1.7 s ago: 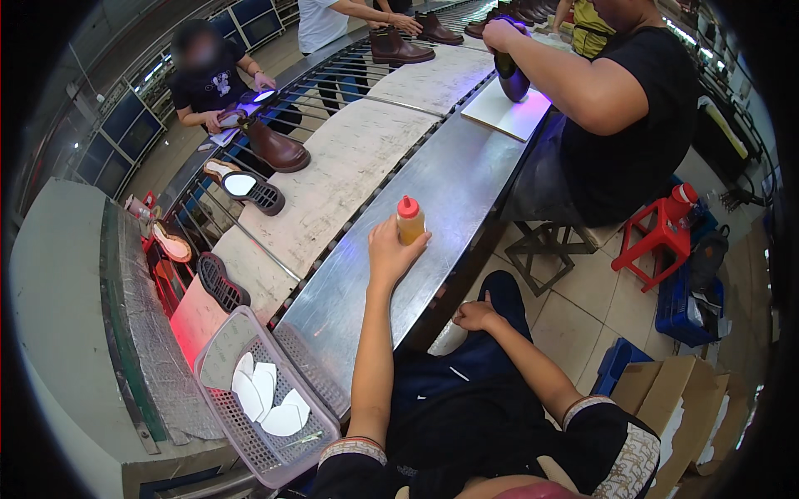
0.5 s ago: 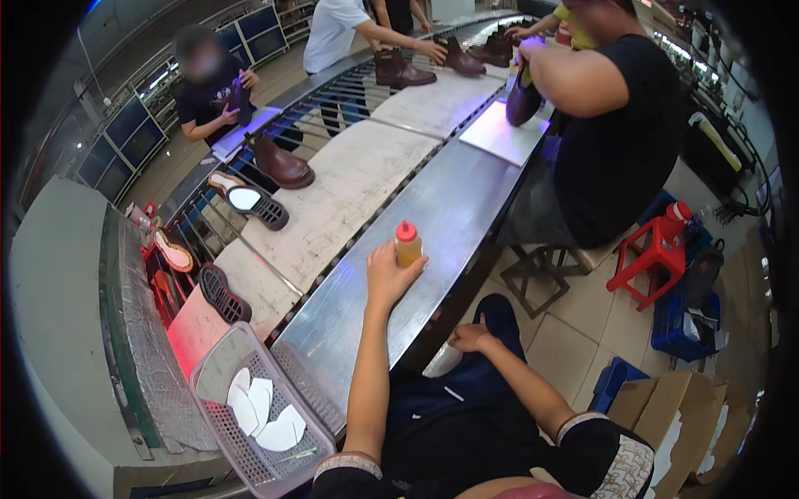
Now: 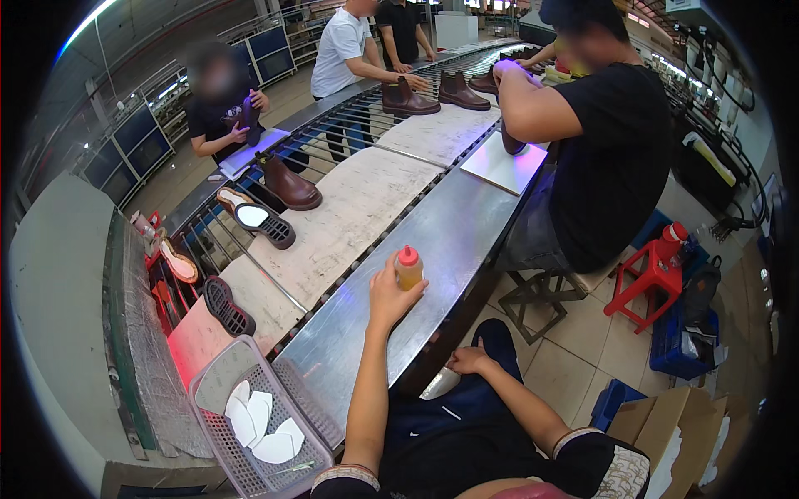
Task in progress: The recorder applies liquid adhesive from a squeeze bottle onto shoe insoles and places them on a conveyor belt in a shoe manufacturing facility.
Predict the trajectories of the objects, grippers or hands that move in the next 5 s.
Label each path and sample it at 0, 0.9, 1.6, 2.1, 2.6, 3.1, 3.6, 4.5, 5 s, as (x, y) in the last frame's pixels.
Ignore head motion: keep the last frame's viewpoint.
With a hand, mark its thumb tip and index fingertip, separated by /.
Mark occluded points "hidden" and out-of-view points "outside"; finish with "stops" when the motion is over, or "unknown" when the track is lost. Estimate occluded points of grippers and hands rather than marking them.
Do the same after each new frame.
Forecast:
glue squeeze bottle with red cap: (408, 269) (395, 267) (390, 273) (388, 272) (389, 274) (388, 273) (387, 274) (384, 277) (382, 280)
left hand: (424, 283)/(401, 254) (408, 273)/(392, 259) (396, 268)/(380, 260) (393, 266)/(377, 257) (394, 267)/(379, 260) (395, 269)/(381, 262) (395, 269)/(381, 260) (390, 272)/(378, 263) (385, 273)/(373, 264)
right hand: (447, 366)/(455, 368) (446, 367)/(454, 367) (445, 368)/(454, 368) (444, 365)/(453, 366) (392, 418)/(363, 430) outside outside outside outside/(263, 472)

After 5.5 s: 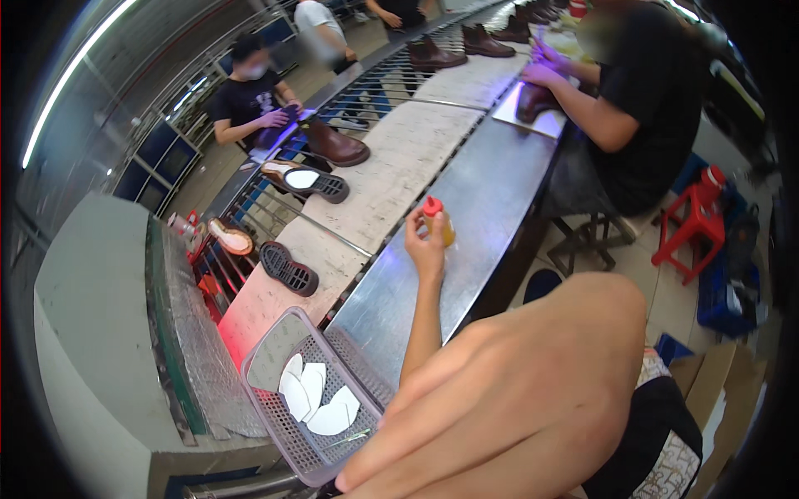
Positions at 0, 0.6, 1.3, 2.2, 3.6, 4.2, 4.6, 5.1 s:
glue squeeze bottle with red cap: (437, 221) (438, 224) (435, 228) (467, 213) (475, 185) stops
black rubber shoe sole: (288, 268) (288, 268) (288, 268) (286, 267) (438, 271) stops
white insole pad: hidden hidden hidden hidden outside outside (359, 229) (377, 239)
left hand: (440, 214)/(426, 209) (439, 217)/(426, 212) (439, 221)/(426, 214) (327, 236)/(297, 233) outside outside (353, 231)/(348, 240) (369, 232)/(367, 241)
right hand: outside outside (582, 472)/outside (452, 233)/(462, 211) outside (511, 478)/(440, 496) (493, 247)/(491, 247) (529, 238)/(531, 243)

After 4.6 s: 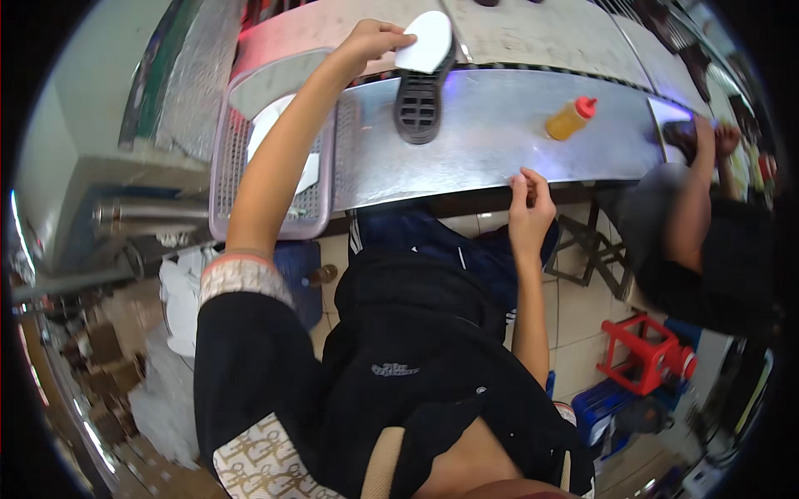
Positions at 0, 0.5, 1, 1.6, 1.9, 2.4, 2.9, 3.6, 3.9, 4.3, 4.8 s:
glue squeeze bottle with red cap: (571, 119) (571, 119) (570, 117) (580, 123) (588, 137) (483, 193) (591, 128) (576, 124) (571, 128) (580, 110) (591, 121)
black rubber shoe sole: (423, 87) (423, 87) (423, 87) (423, 87) (423, 87) (423, 87) (423, 87) (423, 87) (423, 87) (423, 87) (375, 17)
white insole pad: (424, 41) (438, 60) (469, 119) (518, 134) (454, 152) (392, 193) (419, 164) (512, 132) (509, 132) (505, 126) outside
left hand: (416, 39)/(405, 42) (434, 50)/(426, 56) (456, 113)/(444, 107) (509, 118)/(504, 107) (463, 123)/(483, 133) (414, 133)/(471, 141) (431, 165)/(438, 107) (496, 146)/(496, 121) (467, 140)/(495, 120) (479, 156)/(508, 127) (394, 2)/outside
right hand: (520, 177)/(519, 174) (555, 206)/(552, 210) (548, 118)/(582, 119) (566, 123)/(588, 126) (579, 162)/(600, 124) (498, 214)/(495, 152) (581, 122)/(582, 113) (550, 128)/(578, 122) (548, 126)/(581, 126) (557, 113)/(587, 114) (570, 118)/(591, 127)

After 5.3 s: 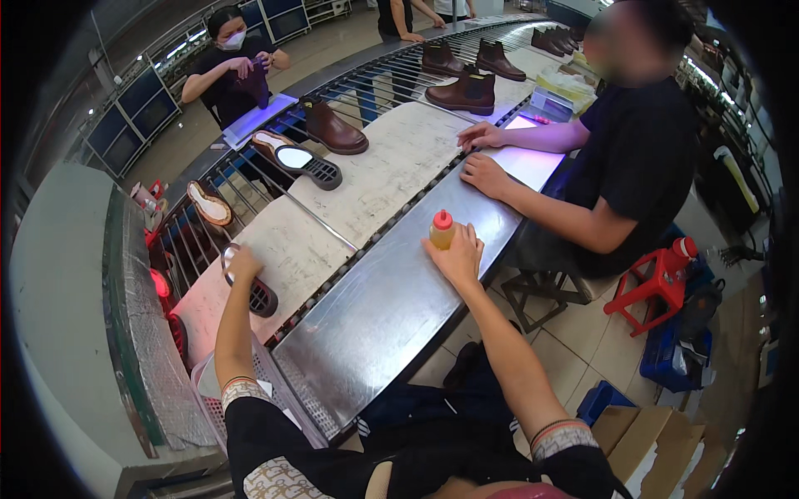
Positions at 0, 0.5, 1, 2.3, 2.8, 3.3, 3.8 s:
left hand: (264, 260)/(244, 241) (372, 228)/(349, 217) (372, 231)/(354, 211) (366, 232)/(346, 211) (366, 234)/(347, 214) (363, 235)/(347, 215) (371, 243)/(361, 234)
right hand: (426, 243)/(449, 227) (429, 456)/(416, 451) outside outside outside outside outside

